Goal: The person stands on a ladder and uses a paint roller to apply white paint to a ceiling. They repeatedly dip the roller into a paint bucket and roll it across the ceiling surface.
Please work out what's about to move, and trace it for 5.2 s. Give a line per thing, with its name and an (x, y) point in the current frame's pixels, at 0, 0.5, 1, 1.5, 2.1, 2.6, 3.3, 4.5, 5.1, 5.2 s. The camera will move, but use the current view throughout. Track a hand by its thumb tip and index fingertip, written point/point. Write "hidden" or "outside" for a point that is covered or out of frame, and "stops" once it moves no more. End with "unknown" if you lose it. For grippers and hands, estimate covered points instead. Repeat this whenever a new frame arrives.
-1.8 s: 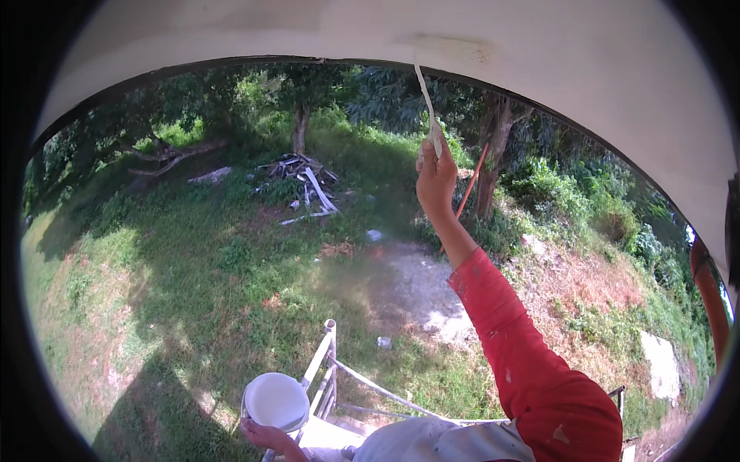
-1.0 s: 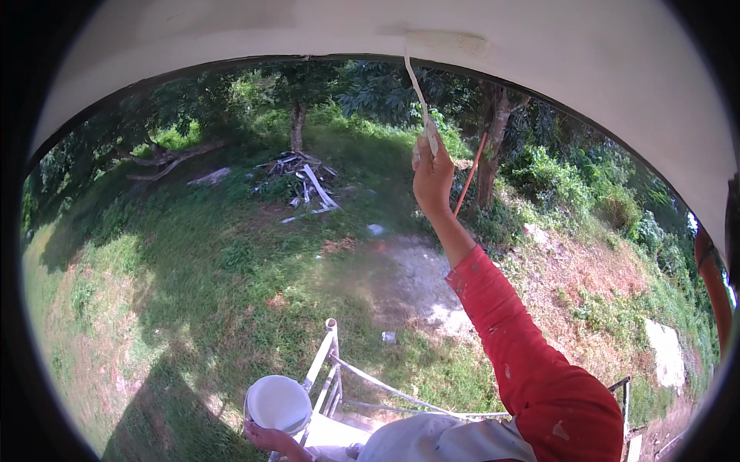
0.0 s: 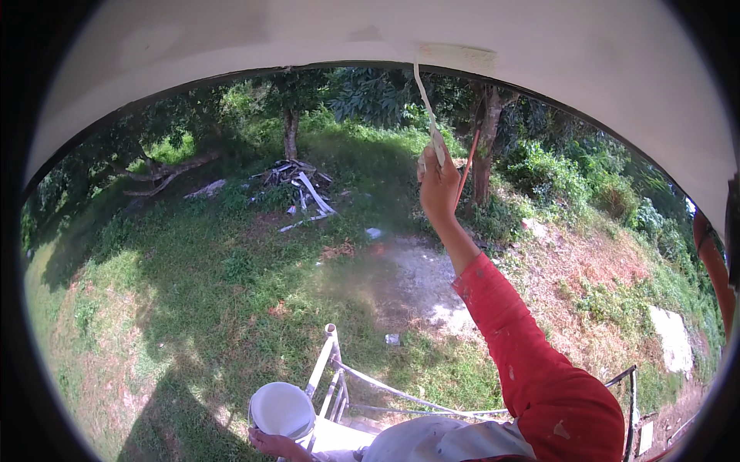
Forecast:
paint roller: (425, 100) (487, 129) (496, 90) (490, 71) (346, 335) (327, 369) (300, 427) (289, 406) stops
left hand: (254, 429)/(253, 425) (256, 419)/(251, 416) (258, 419)/(251, 418) (259, 413)/(252, 411) (249, 429)/(255, 422) stops
right hand: (427, 148)/(430, 131) (482, 172)/(485, 154) (509, 161)/(509, 137) (514, 152)/(513, 123) (382, 374)/(376, 358) (367, 402)/(359, 387) (312, 425)/(302, 424) (285, 406)/(285, 397) (281, 407)/(280, 398) (280, 407)/(279, 397)

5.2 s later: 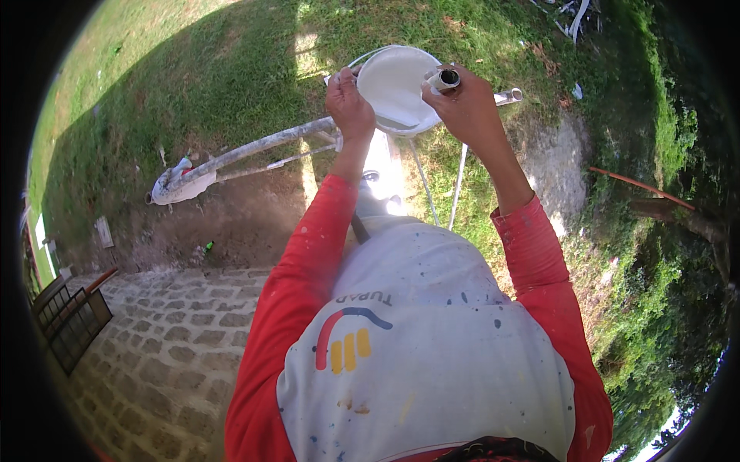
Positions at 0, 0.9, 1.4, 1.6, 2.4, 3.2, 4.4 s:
paint roller: (428, 97) (419, 101) (418, 98) (421, 98) (422, 96) (444, 135) hidden
right hand: (420, 92)/(430, 82) (416, 99)/(422, 86) (415, 96)/(422, 84) (417, 96)/(423, 83) (423, 93)/(431, 83) (463, 159)/(458, 142) (691, 162)/(697, 152)

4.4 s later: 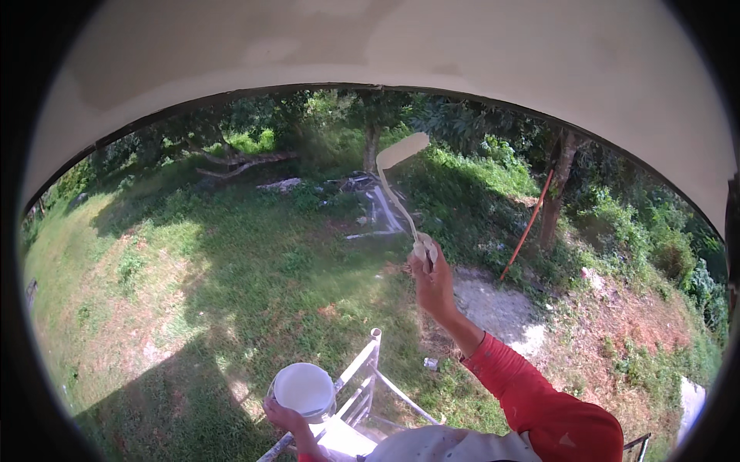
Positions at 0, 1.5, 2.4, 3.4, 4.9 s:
paint roller: (392, 194) (435, 117) (404, 88) (395, 79) (441, 110)
right hand: (416, 258)/(417, 244) (448, 154)/(451, 138) (438, 145)/(437, 114) (432, 147)/(431, 119) (446, 155)/(451, 139)

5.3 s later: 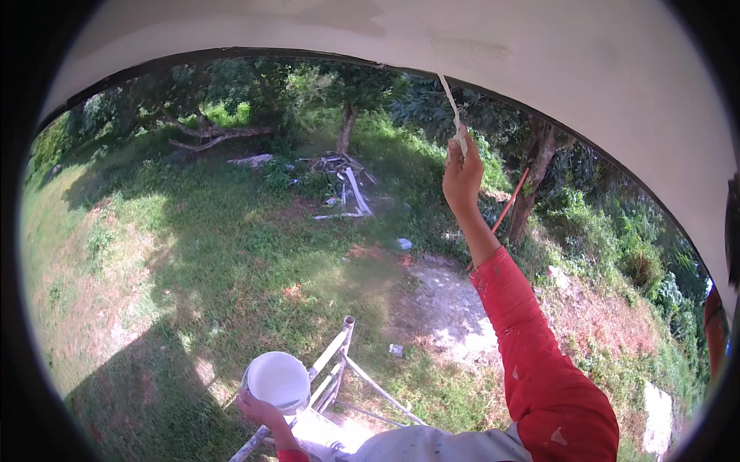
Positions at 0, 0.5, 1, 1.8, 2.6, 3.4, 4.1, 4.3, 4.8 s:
paint roller: (449, 92) (412, 81) (414, 86) (376, 81) (373, 113) (336, 96) (323, 91) (329, 114) (380, 102)
right hand: (454, 143)/(458, 127) (436, 134)/(438, 112) (432, 132)/(434, 112) (411, 130)/(410, 108) (361, 154)/(355, 135) (304, 128)/(308, 110) (289, 137)/(292, 115) (303, 161)/(312, 140) (361, 138)/(363, 123)

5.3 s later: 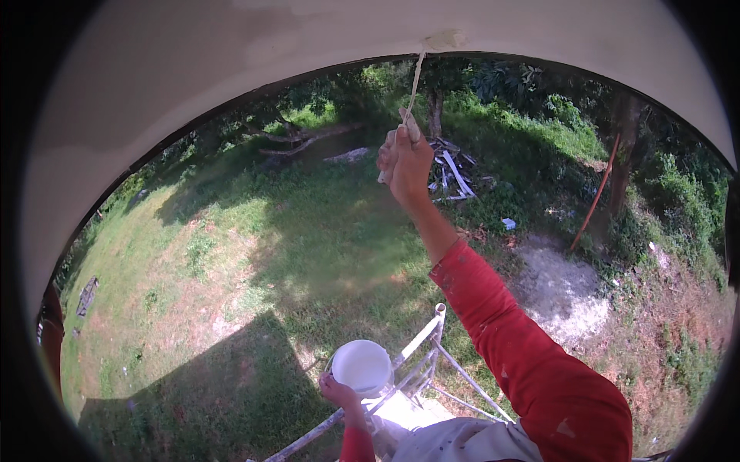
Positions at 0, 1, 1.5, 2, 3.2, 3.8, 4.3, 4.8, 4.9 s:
paint roller: (413, 95) (313, 123) (407, 93) (423, 87) (445, 90) (371, 93) (458, 86) (451, 86) (420, 88)
right hand: (399, 128)/(399, 112) (300, 169)/(298, 150) (391, 120)/(393, 105) (400, 110)/(406, 97) (424, 111)/(427, 97) (346, 129)/(351, 108) (432, 108)/(434, 94) (423, 110)/(424, 95) (394, 118)/(399, 99)

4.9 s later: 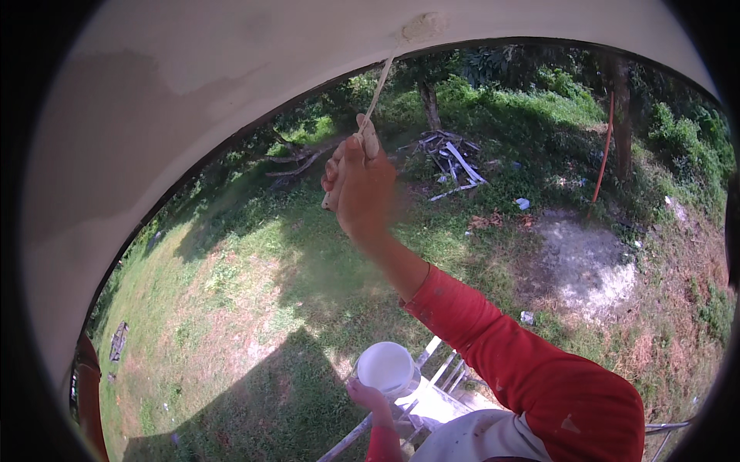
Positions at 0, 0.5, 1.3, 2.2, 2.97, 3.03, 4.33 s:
paint roller: (375, 102) (275, 152) (263, 160) (399, 88) (371, 106) (385, 105) (432, 143)
right hand: (355, 137)/(360, 116) (269, 209)/(275, 182) (254, 217)/(258, 190) (372, 121)/(375, 102) (330, 170)/(341, 138) (348, 161)/(359, 131) (405, 231)/(410, 196)

